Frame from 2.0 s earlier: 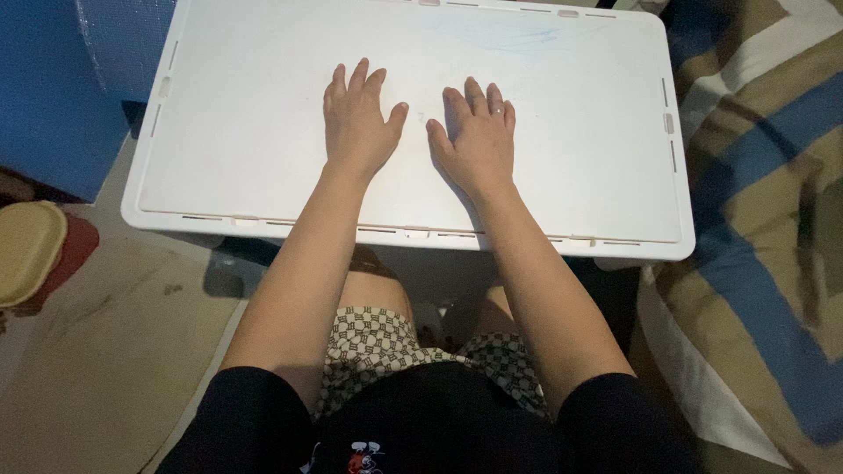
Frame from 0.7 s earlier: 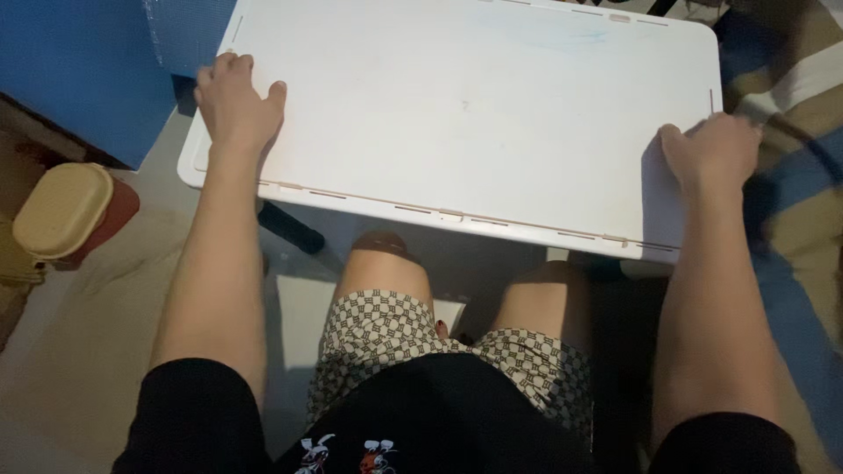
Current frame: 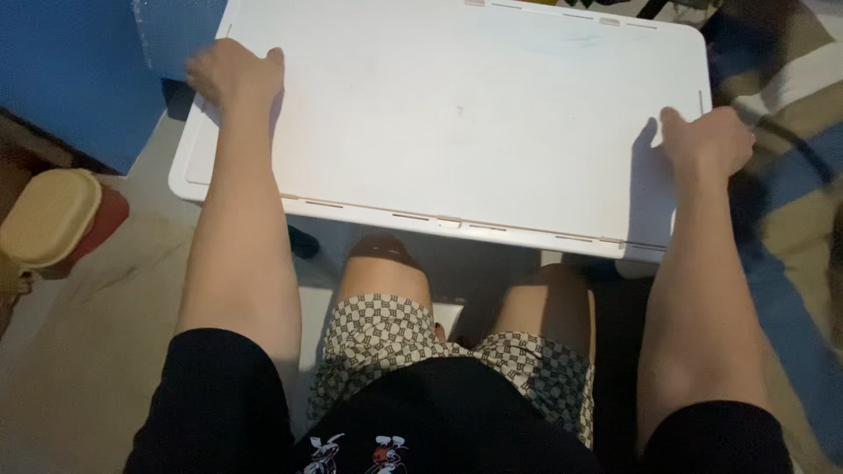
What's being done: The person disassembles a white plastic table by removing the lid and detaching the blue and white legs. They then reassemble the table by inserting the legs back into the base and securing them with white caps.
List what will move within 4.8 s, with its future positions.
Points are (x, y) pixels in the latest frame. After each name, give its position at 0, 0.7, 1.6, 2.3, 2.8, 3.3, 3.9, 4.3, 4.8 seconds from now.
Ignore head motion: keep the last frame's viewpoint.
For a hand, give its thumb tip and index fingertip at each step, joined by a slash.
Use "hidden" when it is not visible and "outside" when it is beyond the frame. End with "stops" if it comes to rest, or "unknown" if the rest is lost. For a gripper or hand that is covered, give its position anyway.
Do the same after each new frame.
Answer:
white flat table lid: (458, 116) (458, 116) (458, 116) (466, 110) (465, 108) (464, 104) (450, 112) (429, 116) (433, 102)
left hand: (277, 53)/(229, 63) (258, 56)/(225, 79) (682, 146)/(692, 127) (703, 135)/(696, 135) (703, 143)/(688, 139) (697, 142)/(684, 136) (690, 138)/(656, 125) (676, 133)/(646, 124) (690, 145)/(684, 137)
right hand: (670, 119)/(703, 134) (676, 113)/(696, 134) (700, 143)/(687, 150) (691, 142)/(683, 156) (689, 146)/(683, 155) (689, 146)/(682, 158) (677, 142)/(671, 163) (661, 148)/(659, 173) (659, 158)/(653, 158)

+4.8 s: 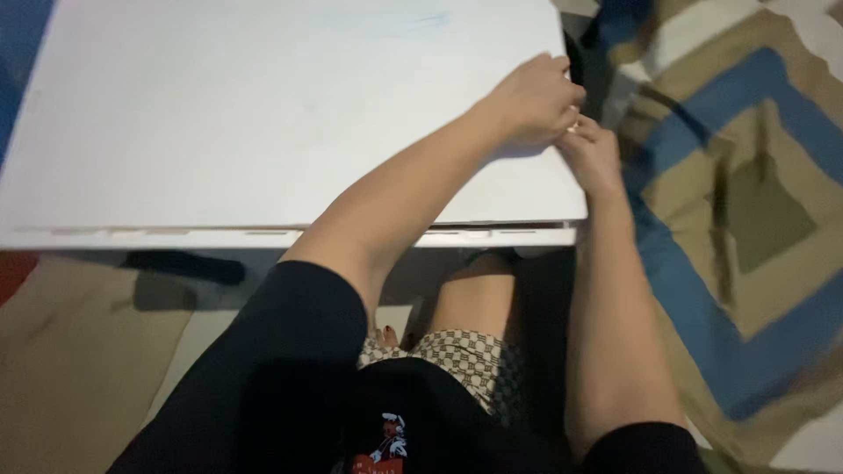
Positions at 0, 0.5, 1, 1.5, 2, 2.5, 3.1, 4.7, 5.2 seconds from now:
white flat table lid: (300, 95) (356, 129) (364, 134) (360, 126) (354, 131) (350, 126) (495, 142) (681, 200) (689, 202)
left hand: (574, 114)/(571, 108) (60, 92)/(44, 81) (117, 92)/(83, 96) (80, 73)/(67, 78) (51, 73)/(65, 95) (54, 87)/(71, 111) (260, 105)/(274, 118) (551, 240)/(545, 222) (565, 273)/(561, 246)
right hand: (562, 130)/(558, 132) (587, 121)/(617, 142) (609, 121)/(604, 140) (604, 123)/(612, 142) (591, 126)/(613, 156) (597, 138)/(621, 151) (673, 167)/(689, 181) (736, 201)/(787, 201) (569, 172)/(615, 117)

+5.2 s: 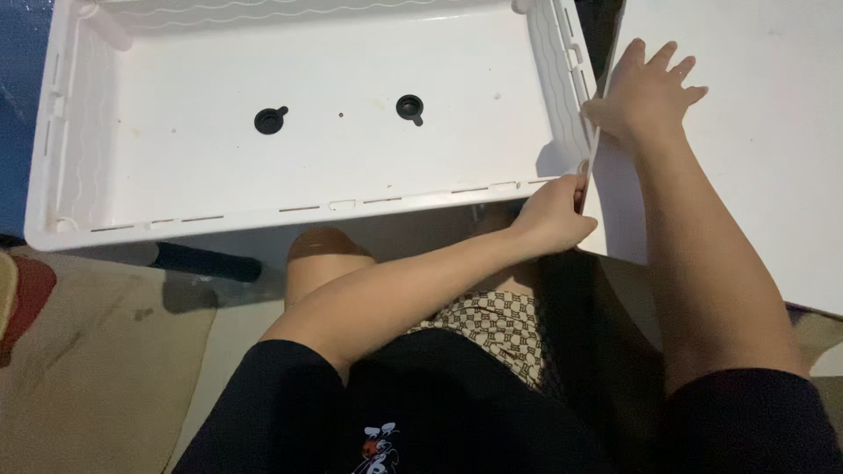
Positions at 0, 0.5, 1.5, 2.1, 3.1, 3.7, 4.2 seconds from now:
white flat table lid: (744, 138) (791, 153) (837, 170) stops
white plastic table base: (324, 108) (324, 108) (334, 94) (275, 68) (237, 14) (231, 11) (225, 10)
blue table leg: hidden hidden (547, 210) (546, 193) (514, 180) (507, 178) (497, 173)
left hand: (589, 225)/(583, 196) (658, 266)/(637, 232) (461, 172)/(468, 169) (426, 78)/(433, 67) (482, 20)/outside (547, 14)/outside (531, 17)/outside
right hand: (589, 112)/(642, 42) (640, 146)/(659, 61) (590, 163)/(656, 131) (554, 117)/(572, 98) (500, 134)/(505, 129) (493, 121)/(495, 116) (486, 111)/(485, 84)

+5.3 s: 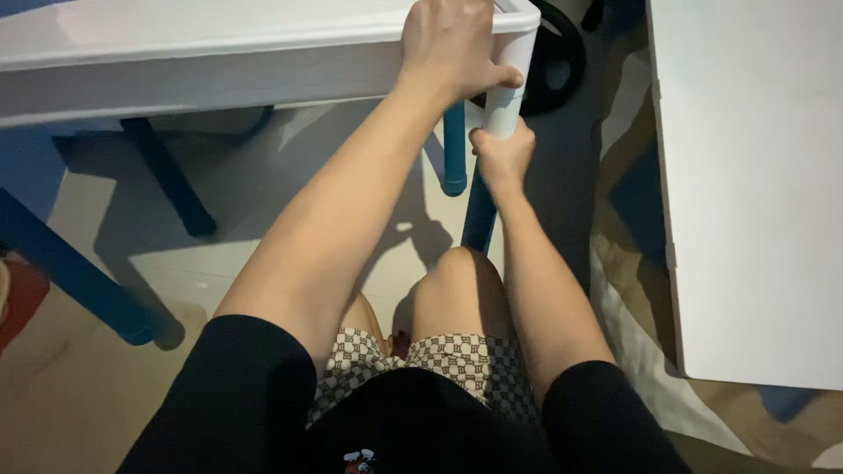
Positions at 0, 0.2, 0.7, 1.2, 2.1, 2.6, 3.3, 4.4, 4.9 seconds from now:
white plastic table base: (263, 46) (263, 58) (267, 53) (269, 57) (277, 58) (299, 66) (314, 67) (348, 61) (277, 64)
blue table leg: (483, 204) (483, 206) (498, 208) (543, 170) (492, 213) (603, 97) hidden outside hidden
left hand: (516, 77)/(485, 8) (515, 74)/(483, 7) (516, 66)/(485, 21) (519, 70)/(489, 25) (521, 74)/(491, 39) (528, 73)/(490, 30) (529, 84)/(491, 43) (516, 90)/(478, 42) (509, 74)/(498, 43)
right hand: (476, 133)/(487, 125) (472, 137)/(498, 123) (477, 159)/(493, 153) (545, 127)/(583, 124) (491, 259)/(506, 268) (578, 155)/(608, 146) unknown

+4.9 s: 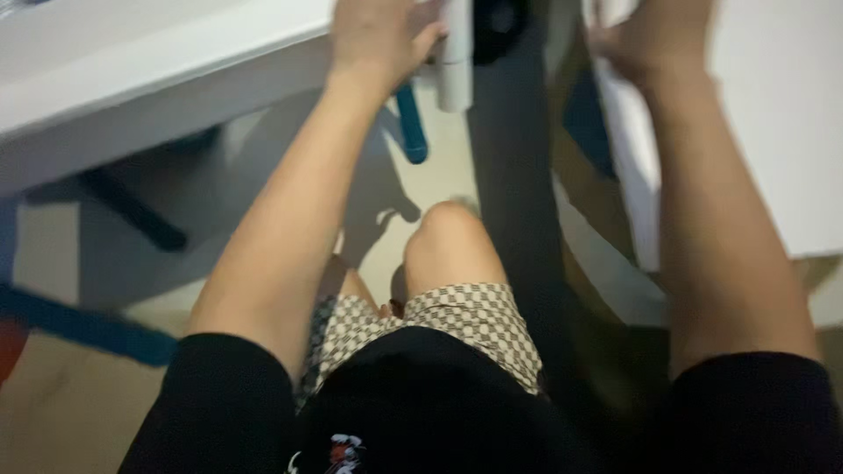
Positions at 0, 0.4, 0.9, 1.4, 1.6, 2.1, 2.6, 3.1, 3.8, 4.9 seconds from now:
white plastic table base: (198, 66) (157, 83) (260, 79) (257, 78) (222, 79) (146, 76) (235, 108) (272, 100) (264, 99) (251, 107)
blue table leg: (82, 324) (82, 324) (82, 324) (82, 324) (85, 317) (42, 313) (157, 292) (172, 288) (164, 278) (164, 270)
left hand: (445, 30)/outside (258, 74)/(224, 47) (164, 120)/(124, 96) (91, 188)/(43, 198) (98, 174)/(75, 185) (76, 103)/(66, 104) (151, 133)/(153, 138) (157, 143)/(174, 152) (159, 145)/(165, 149) (143, 142)/(147, 144)
right hand: (604, 20)/outside (383, 70)/(368, 12) (349, 97)/(336, 56) (232, 106)/(213, 55) (218, 122)/(197, 77) (127, 290)/(129, 277) (159, 269)/(173, 272) (186, 280)/(178, 285) (187, 273)/(185, 287) (190, 299)/(206, 292)

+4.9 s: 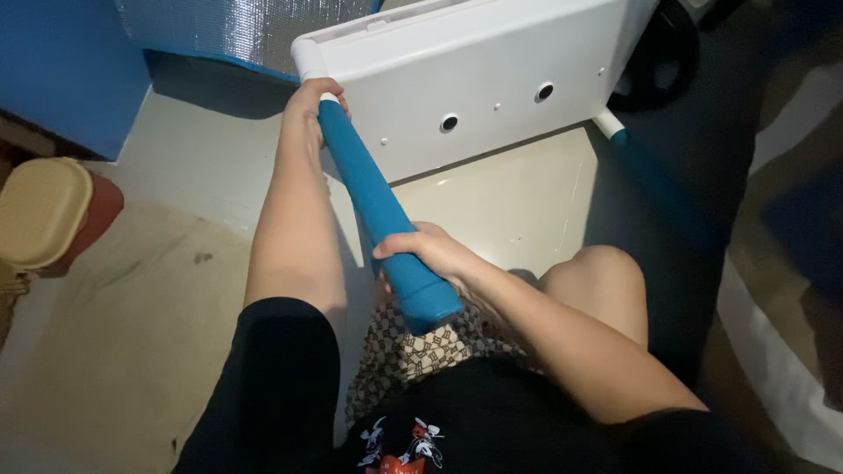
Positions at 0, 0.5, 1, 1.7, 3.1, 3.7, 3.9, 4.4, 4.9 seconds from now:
white plastic table base: (481, 82) (518, 83) (522, 94) (511, 68) (511, 68) (511, 68) (511, 68) (493, 50) (492, 46)
blue table leg: (382, 217) (422, 218) (436, 227) (551, 178) (562, 211) (550, 202) (548, 201) (562, 185) (562, 185)
left hand: (338, 90)/(336, 92) (374, 88)/(373, 91) (387, 96)/(385, 97) (389, 88)/(351, 66) (422, 155)/(418, 148) (506, 138)/(509, 97) (495, 119)/(514, 64) (464, 89)/(490, 27) (454, 94)/(475, 28)
right hand: (381, 253)/(381, 250) (424, 269)/(432, 256) (446, 283)/(466, 261) (516, 222)/(526, 219) (537, 269)/(579, 239) (547, 263)/(571, 230) (546, 260)/(567, 224) (670, 55)/(733, 29) (706, 183)/(700, 193)

